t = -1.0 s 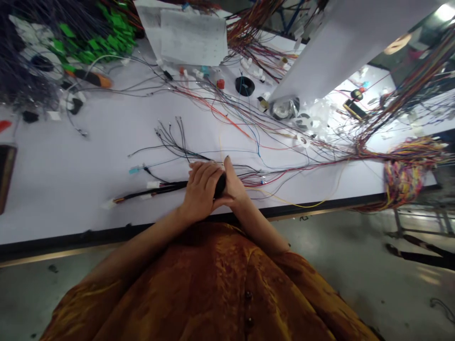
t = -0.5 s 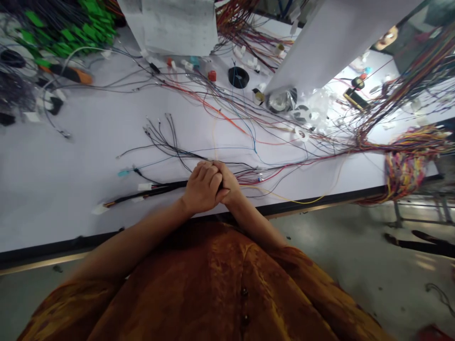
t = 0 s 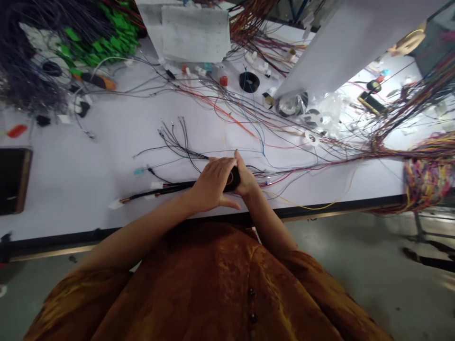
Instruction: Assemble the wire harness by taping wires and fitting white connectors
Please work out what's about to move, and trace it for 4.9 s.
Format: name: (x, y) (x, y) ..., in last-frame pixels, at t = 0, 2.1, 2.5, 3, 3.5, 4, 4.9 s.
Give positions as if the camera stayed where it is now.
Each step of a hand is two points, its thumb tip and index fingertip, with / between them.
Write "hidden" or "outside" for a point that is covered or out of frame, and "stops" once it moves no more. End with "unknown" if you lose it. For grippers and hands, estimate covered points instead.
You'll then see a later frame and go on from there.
black tape roll: (232, 178) (227, 185) (225, 183) (223, 181) (216, 184) (225, 196) (205, 184)
black-taped wire harness: (240, 182) (237, 181) (234, 182) (234, 180) (234, 180) (236, 181) (231, 181)
left hand: (242, 199)/(239, 164) (238, 196)/(232, 174) (233, 189)/(230, 179) (231, 185)/(228, 176) (227, 192)/(224, 170) (232, 204)/(229, 189) (196, 185)/(201, 172)
right hand: (230, 151)/(222, 164) (228, 158)/(211, 166) (223, 157)/(221, 168) (221, 154)/(217, 166) (223, 158)/(205, 172) (219, 169)/(218, 177) (214, 176)/(207, 179)

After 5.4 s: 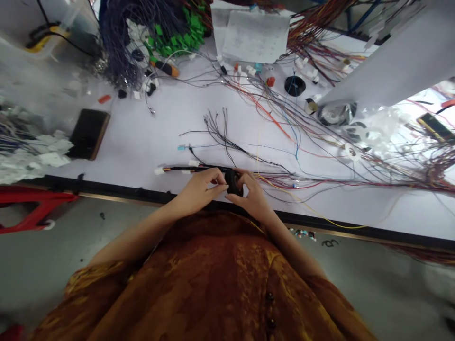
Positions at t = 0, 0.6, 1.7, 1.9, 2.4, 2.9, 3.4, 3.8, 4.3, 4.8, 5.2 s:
black tape roll: (234, 183) (233, 196) (221, 203) (217, 205) (230, 201) (227, 214) (250, 159) (268, 119) (265, 117) stops
wire with light blue connector: (183, 148) (183, 148) (183, 148) (183, 148) (183, 148) (183, 148) (183, 143) (183, 138) (187, 167) (207, 169) (203, 164)
left hand: (228, 185)/(223, 187) (223, 191)/(214, 192) (212, 166)/(205, 176) (129, 29)/(133, 54) outside (194, 115)/(192, 106) (182, 148)/(182, 148) (181, 140)/(182, 139) (188, 165)/(192, 165) (208, 169)/(213, 170) (201, 161)/(204, 163)
right hand: (227, 194)/(240, 188) (228, 205)/(226, 194) (218, 194)/(218, 203) (215, 198)/(220, 207) (227, 179)/(231, 189) (229, 213)/(222, 199) (254, 154)/(253, 146) (264, 116)/(268, 108) (237, 161)/(238, 165) (242, 153)/(242, 157) (241, 80)/(238, 97)

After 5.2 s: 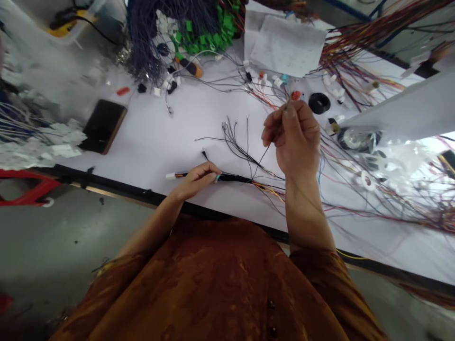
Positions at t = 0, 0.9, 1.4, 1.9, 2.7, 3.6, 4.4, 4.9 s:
black tape roll: (287, 135) (287, 135) (287, 135) (287, 135) (287, 135) (287, 135) (283, 137) (203, 147)
wire with light blue connector: (218, 177) (197, 170) (198, 177) (197, 180) (196, 183) (186, 171) (177, 155) (177, 152)
left hand: (216, 175)/(219, 175) (190, 165)/(196, 170) (194, 172)/(197, 179) (192, 176)/(198, 180) (191, 178)/(197, 184) (181, 169)/(188, 166) (175, 151)/(180, 152) (174, 147)/(181, 148)
right hand: (282, 108)/(273, 123) (205, 170)/(210, 175) (210, 179)/(213, 186) (206, 181)/(208, 188) (206, 184)/(209, 189) (194, 174)/(195, 180) (289, 136)/(295, 130) (207, 141)/(204, 132)

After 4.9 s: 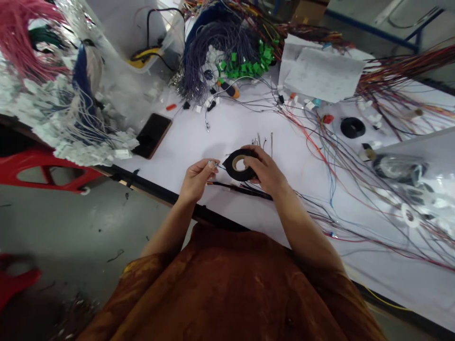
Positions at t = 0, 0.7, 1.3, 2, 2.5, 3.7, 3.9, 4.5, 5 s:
black tape roll: (241, 165) (233, 164) (247, 167) (234, 183) (256, 187) (238, 177) (241, 181) (249, 193) (262, 184)
wire with light blue connector: (215, 166) (226, 177) (226, 172) (224, 171) (214, 170) (219, 182) (213, 174) (217, 167) (214, 164)
left hand: (214, 162)/(218, 163) (231, 176)/(233, 172) (235, 174)/(235, 173) (225, 166)/(223, 170) (220, 168)/(218, 168) (223, 188)/(229, 183) (219, 176)/(221, 174) (231, 166)/(234, 173) (228, 164)/(233, 169)
right hand: (245, 160)/(241, 150) (237, 161)/(237, 157) (245, 163)/(247, 156) (220, 197)/(242, 168) (257, 176)/(247, 168) (239, 171)/(244, 177) unknown

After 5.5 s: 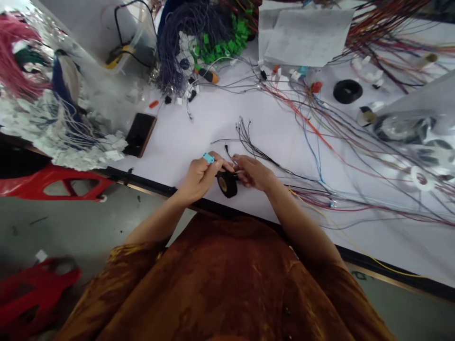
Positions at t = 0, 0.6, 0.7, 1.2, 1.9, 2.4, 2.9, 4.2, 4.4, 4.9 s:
black tape roll: (227, 184) (250, 162) (239, 174) (249, 158) (246, 177) (246, 200) (261, 202) stops
wire with light blue connector: (209, 158) (196, 143) (198, 139) (202, 141) (214, 140) (197, 147) (192, 166) hidden hidden hidden
left hand: (222, 162)/(229, 170) (210, 143)/(216, 151) (211, 139)/(217, 149) (223, 158)/(225, 159) (235, 167)/(230, 172) (225, 160)/(222, 161) (213, 165)/(210, 168) (223, 178)/(226, 170) (221, 175)/(225, 165) (220, 175)/(228, 162)
right hand: (233, 153)/(233, 158) (247, 169)/(249, 154) (244, 185)/(243, 169) (250, 157)/(252, 149) (235, 170)/(238, 170) (232, 203)/(238, 200) (269, 183)/(266, 181) (328, 203)/(323, 203) (341, 190)/(335, 188) (359, 136)/(354, 133)

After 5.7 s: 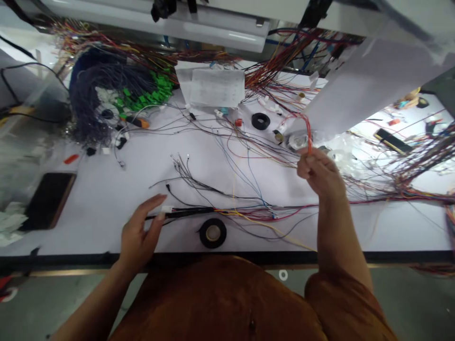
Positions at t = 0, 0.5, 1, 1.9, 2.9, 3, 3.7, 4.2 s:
orange wire bunch: (304, 119) (243, 186) (253, 160) (221, 169) (205, 178) (204, 177) (233, 176) (228, 171)
left hand: (165, 212)/(165, 197) (235, 150)/(236, 156) (233, 126)/(234, 128) (166, 130)/(167, 129) (128, 163)/(119, 158) (127, 157)/(118, 153) unknown
right hand: (308, 157)/(300, 152) (261, 216)/(262, 226) (272, 197)/(267, 202) (272, 192)/(267, 197) (265, 193)/(264, 191) (265, 195)/(262, 196) (282, 174)/(276, 187) (274, 187)/(266, 200)

